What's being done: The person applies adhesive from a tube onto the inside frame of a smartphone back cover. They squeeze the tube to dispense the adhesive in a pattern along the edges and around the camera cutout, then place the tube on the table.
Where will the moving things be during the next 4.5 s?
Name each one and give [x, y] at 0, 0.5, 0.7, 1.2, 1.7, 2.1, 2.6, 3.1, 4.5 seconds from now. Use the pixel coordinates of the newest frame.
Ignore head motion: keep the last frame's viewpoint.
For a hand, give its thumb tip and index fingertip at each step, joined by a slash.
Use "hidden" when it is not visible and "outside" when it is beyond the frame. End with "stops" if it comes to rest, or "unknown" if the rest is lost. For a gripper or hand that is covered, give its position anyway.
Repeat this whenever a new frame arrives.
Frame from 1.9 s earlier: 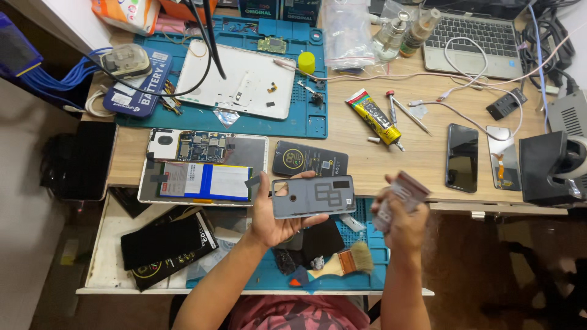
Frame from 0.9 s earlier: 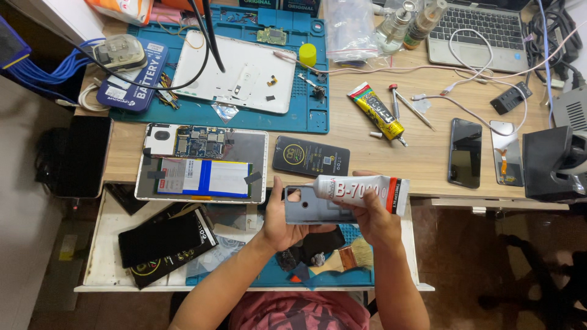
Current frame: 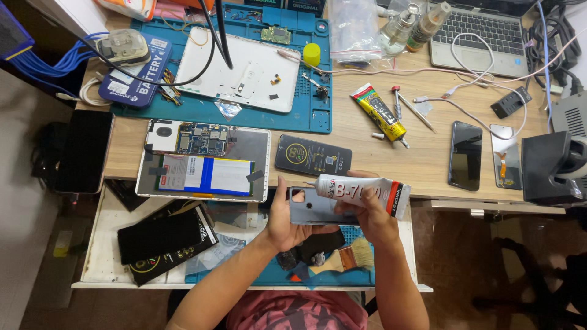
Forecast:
gray smartphone back cover: [327, 207] [328, 204] [334, 203] [338, 205] [339, 211] [339, 212] stops
white B-7000 adhesive tube: [360, 192] [384, 194] [386, 193] [388, 199] [386, 211] stops
left hand: [277, 177]/[326, 187] [271, 177]/[324, 179] [284, 183]/[302, 175] [304, 189]/[310, 180] [303, 190]/[308, 192] [295, 197]/[306, 200] [300, 199]/[304, 202] [298, 201]/[305, 201] [300, 198]/[308, 197]
right hand: [370, 189]/[351, 172] [403, 191]/[383, 176] [405, 190]/[384, 175] [406, 201]/[388, 180] [388, 213]/[383, 187] [386, 213]/[381, 192] [380, 213]/[378, 193] stops

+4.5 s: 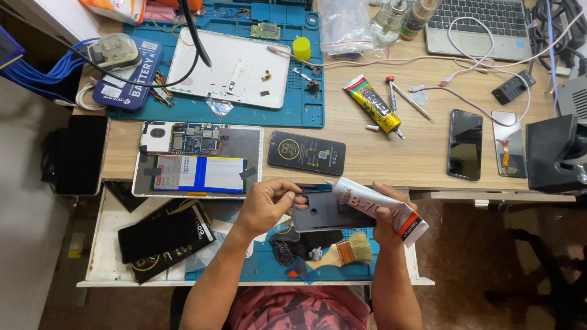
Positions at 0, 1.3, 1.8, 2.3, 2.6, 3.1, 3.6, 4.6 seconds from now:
gray smartphone back cover: [333, 211] [343, 202] [334, 213] stops
white B-7000 adhesive tube: [378, 206] [396, 198] [377, 208] [376, 209] [377, 210] [376, 210] [379, 209] [383, 209]
right hand: [376, 210]/[374, 186] [409, 198]/[394, 174] [379, 211]/[377, 185] [376, 211]/[375, 187] [377, 213]/[376, 188] [375, 213]/[375, 189] [378, 210]/[378, 189] [384, 211]/[382, 188]

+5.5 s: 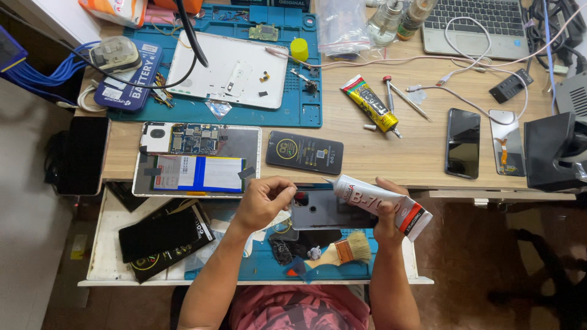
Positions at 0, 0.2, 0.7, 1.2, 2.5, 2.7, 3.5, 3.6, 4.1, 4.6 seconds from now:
white B-7000 adhesive tube: [380, 202] [379, 203] [381, 202] [379, 202] [373, 207] [373, 207] [376, 203] [374, 203] [364, 206] [385, 201]
left hand: [294, 190]/[298, 193] [293, 185]/[296, 193] [298, 185]/[297, 191] [291, 182]/[295, 193] [288, 194]/[293, 195] [286, 194]/[293, 192] [289, 188]/[293, 176] [289, 189]/[291, 178] [280, 186]/[284, 173] [273, 180]/[270, 164]
right hand: [386, 203]/[381, 179] [383, 203]/[379, 182] [387, 205]/[381, 180] [384, 204]/[380, 181] [376, 208]/[374, 186] [376, 210]/[373, 187] [379, 206]/[377, 184] [378, 207]/[376, 185] [362, 209]/[369, 183] [395, 198]/[390, 178]

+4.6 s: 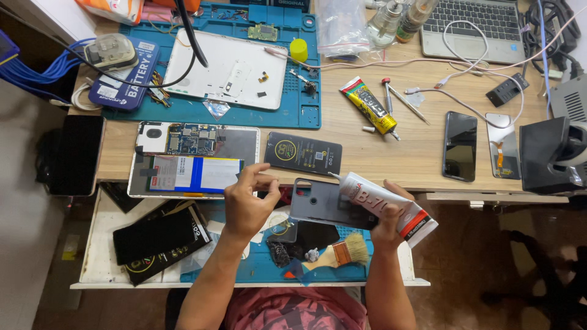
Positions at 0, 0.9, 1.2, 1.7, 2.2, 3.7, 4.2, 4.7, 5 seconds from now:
gray smartphone back cover: [332, 204] [323, 197] [319, 199] [317, 191] [319, 190] [323, 201] stops
white B-7000 adhesive tube: [385, 204] [382, 190] [372, 186] [375, 185] [375, 187] [342, 187] [340, 186] [370, 181] [374, 182]
left hand: [273, 183]/[270, 166] [296, 196]/[305, 180] [300, 200]/[308, 184] [297, 203]/[299, 179] [295, 211]/[302, 174] [305, 206]/[313, 185] [304, 206]/[312, 185] [303, 203]/[305, 192] [305, 204]/[307, 191]
right hand: [395, 202]/[390, 182] [395, 189]/[382, 169] [387, 183]/[371, 168] [388, 184]/[376, 167] [393, 187]/[377, 169] [344, 184]/[342, 171] [342, 183]/[341, 171] [383, 176]/[368, 165] [387, 178]/[371, 167]

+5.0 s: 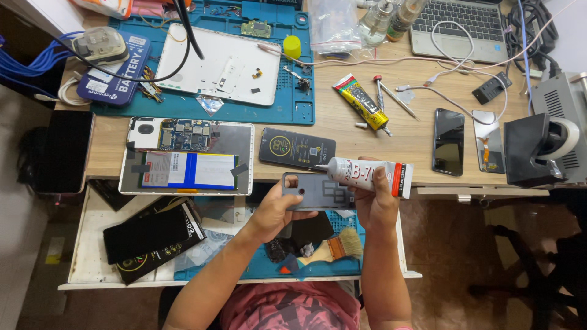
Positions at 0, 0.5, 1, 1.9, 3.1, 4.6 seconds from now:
gray smartphone back cover: [318, 192] [316, 190] [315, 187] [286, 166] [254, 150] [294, 187]
white B-7000 adhesive tube: [369, 175] [373, 176] [376, 178] [412, 170] [345, 142] [345, 142]
small crumpled tissue wad: [307, 249] [307, 249] [307, 249] [307, 249] [309, 250] [296, 162]
left hand: [302, 198]/[303, 185] [300, 200]/[302, 184] [300, 198]/[302, 182] [272, 181]/[270, 161] [236, 171]/[232, 152] [284, 190]/[294, 172]
right hand: [383, 171]/[366, 161] [391, 170]/[371, 159] [390, 174]/[375, 164] [427, 171]/[407, 154] [311, 243]/[321, 242] [298, 162]/[297, 156]

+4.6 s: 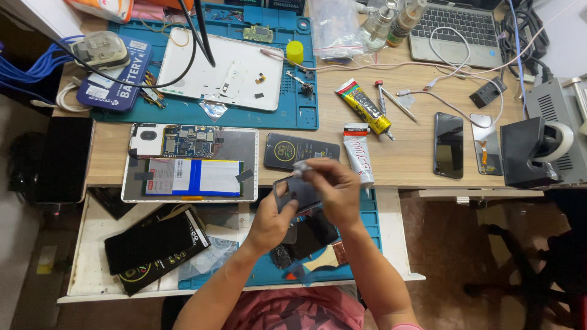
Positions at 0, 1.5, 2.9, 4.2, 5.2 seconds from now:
gray smartphone back cover: [301, 194] [310, 194] [311, 193] [312, 190] [315, 199]
white B-7000 adhesive tube: [359, 154] [359, 154] [359, 154] [424, 167] [337, 173]
small crumpled tissue wad: [301, 169] [333, 163] [354, 216] [316, 251] [316, 251]
left hand: [291, 197]/[300, 179] [294, 205]/[293, 173] [297, 204]/[294, 172] [295, 202]/[293, 171] [302, 205]/[305, 183]
right hand: [307, 170]/[305, 164] [339, 168]/[339, 162] [359, 222]/[356, 211] [410, 192]/[413, 138] [344, 173]/[331, 155]

